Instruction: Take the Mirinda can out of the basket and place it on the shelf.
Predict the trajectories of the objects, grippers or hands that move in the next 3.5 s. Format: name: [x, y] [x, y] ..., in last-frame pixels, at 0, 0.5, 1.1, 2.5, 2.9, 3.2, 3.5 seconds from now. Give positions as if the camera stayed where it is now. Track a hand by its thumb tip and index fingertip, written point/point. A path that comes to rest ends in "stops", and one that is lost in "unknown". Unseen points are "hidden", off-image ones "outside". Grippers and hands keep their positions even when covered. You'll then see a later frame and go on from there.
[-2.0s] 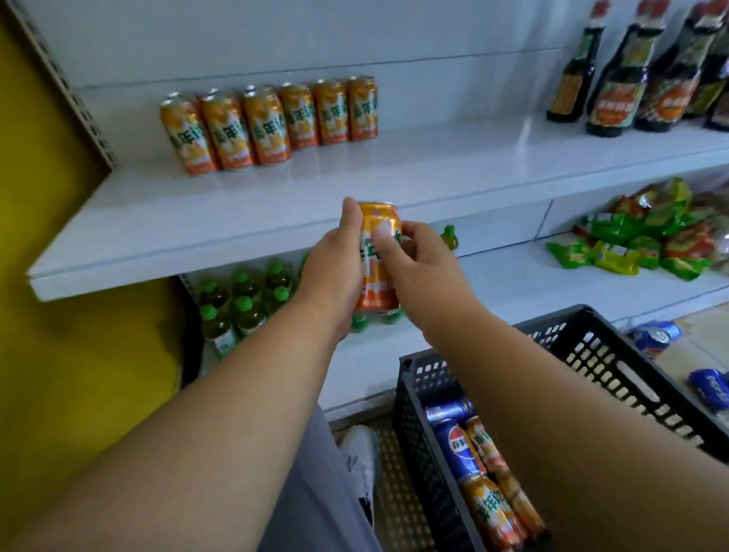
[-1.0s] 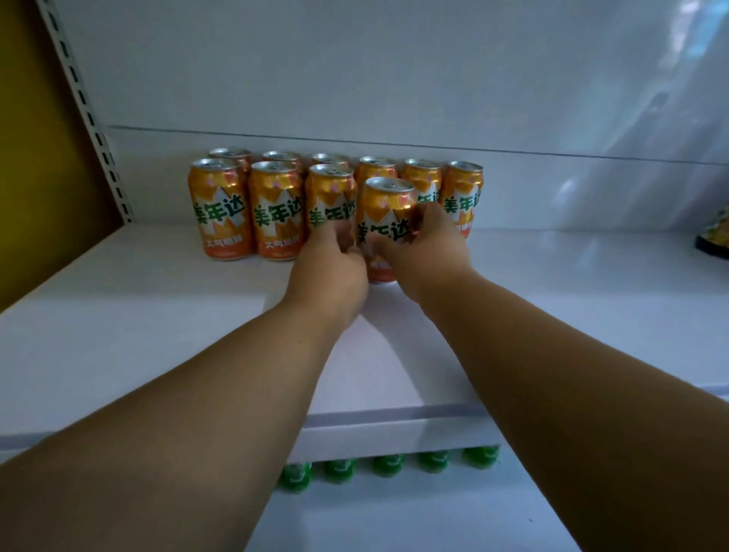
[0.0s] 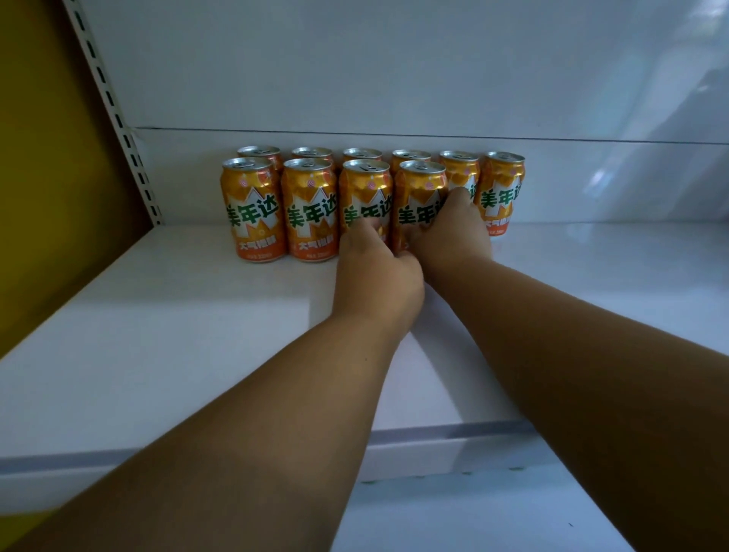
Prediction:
left hand: [397, 245]/[374, 209] [427, 233]/[423, 196] unknown
right hand: [410, 225]/[445, 199] [446, 248]/[486, 204] unknown

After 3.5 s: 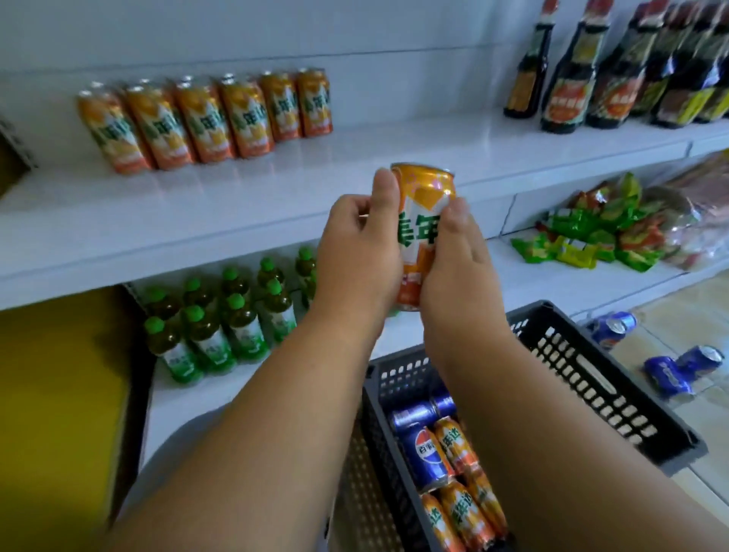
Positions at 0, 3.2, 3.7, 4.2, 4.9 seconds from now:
orange Mirinda can: [419, 233] [284, 110] stops
orange Mirinda can: hidden hidden hidden [518, 396] [516, 359]
right hand: [450, 202]/[409, 216] [487, 257]/[515, 235] [536, 362]/[548, 356] [525, 405]/[535, 392] [505, 351]/[514, 360]

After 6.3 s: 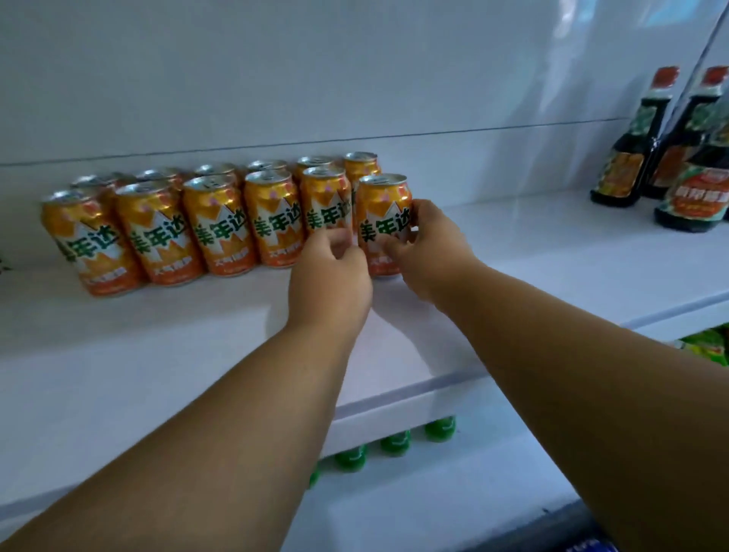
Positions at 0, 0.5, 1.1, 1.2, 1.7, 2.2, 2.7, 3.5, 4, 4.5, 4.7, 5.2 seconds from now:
orange Mirinda can: [384, 224] [376, 206] stops
orange Mirinda can: outside outside outside outside outside outside outside outside outside outside [1, 333] outside
left hand: [351, 238]/[351, 225] [363, 242]/[332, 213] [341, 235]/[329, 207] [349, 232]/[345, 202] outside outside outside outside [351, 486]/[406, 471] outside outside/[21, 295] outside
right hand: [379, 237]/[395, 214] [376, 217]/[391, 199] [372, 209]/[393, 169] [388, 220]/[402, 169] outside outside outside outside outside/[455, 473] outside/[65, 300] outside/[48, 243] outside/[51, 253]

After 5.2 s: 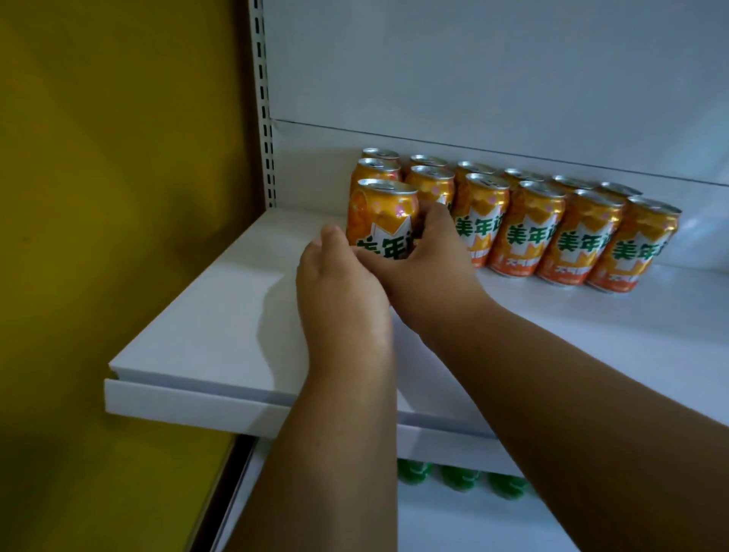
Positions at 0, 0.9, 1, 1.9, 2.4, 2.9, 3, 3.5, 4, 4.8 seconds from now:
orange Mirinda can: [383, 233] [369, 221] [370, 221] [364, 221] stops
left hand: [325, 224]/[358, 224] [297, 246]/[320, 237] [299, 247]/[324, 238] [377, 239]/[419, 206] outside outside outside outside outside outside
right hand: [341, 250]/[391, 211] [334, 246]/[385, 217] [335, 247]/[384, 217] [464, 283]/[544, 201] unknown

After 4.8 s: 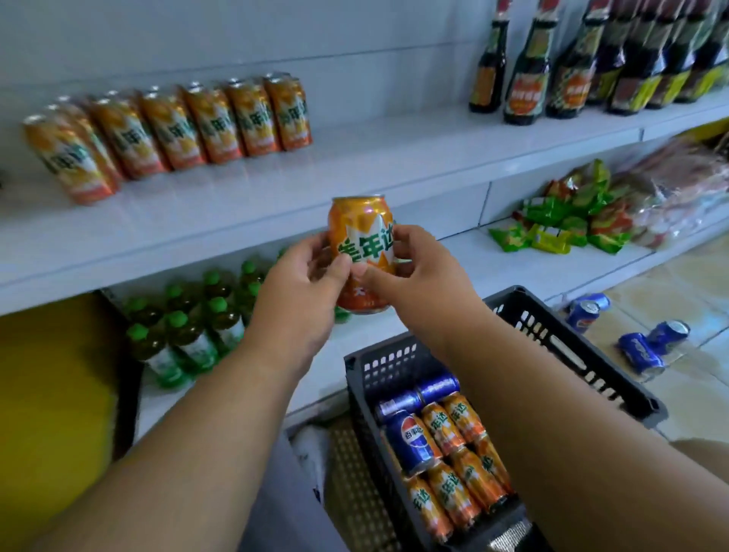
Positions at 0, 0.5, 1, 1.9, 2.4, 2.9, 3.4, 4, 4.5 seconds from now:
orange Mirinda can: [363, 253] [153, 159] [117, 160] [126, 147] [118, 146] stops
orange Mirinda can: [517, 432] [517, 432] [517, 432] [517, 432] [517, 432] [517, 432] [517, 432] [517, 432] [517, 457]
left hand: [349, 252]/[345, 231] [135, 167]/[118, 132] [69, 178]/[25, 166] [92, 172]/[45, 157] [80, 141]/[47, 121] outside [508, 270]/[515, 243] [487, 384]/[488, 375] [484, 399]/[483, 391]
right hand: [353, 266]/[373, 235] [141, 175]/[159, 143] [113, 179]/[128, 150] [116, 165]/[145, 134] [102, 122]/[128, 68] [328, 42]/outside [513, 291]/[538, 255] [491, 404]/[499, 384] [498, 444]/[494, 422]

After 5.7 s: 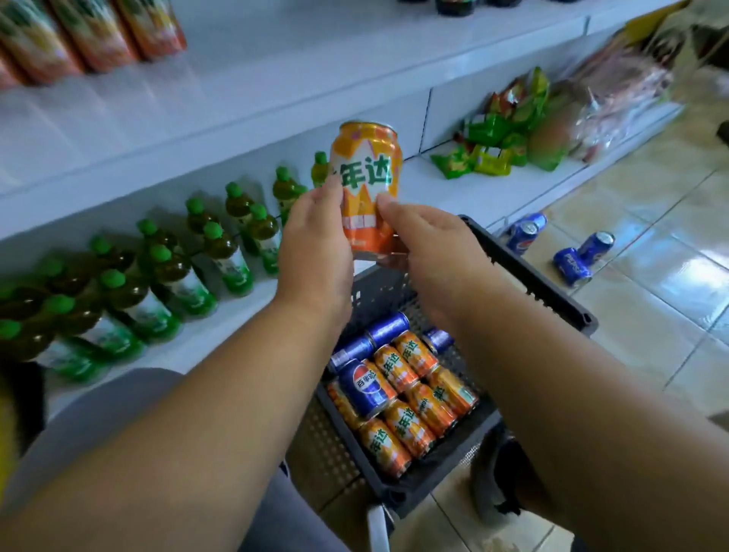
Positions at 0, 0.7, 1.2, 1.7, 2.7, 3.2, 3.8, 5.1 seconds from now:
orange Mirinda can: [367, 189] outside outside outside outside stops
orange Mirinda can: [452, 390] [452, 390] [452, 390] [452, 390] [452, 390] [452, 390] [450, 398] [199, 163]
left hand: [332, 181]/[352, 186] outside outside outside [361, 144]/[393, 146] [428, 307]/[444, 318] [411, 333]/[424, 344] [177, 113]/[236, 133]
right hand: [379, 200]/[365, 219] outside/[3, 48] outside outside [390, 189]/[407, 148] [450, 332]/[464, 322] [428, 375]/[437, 365] [229, 103]/[237, 138]

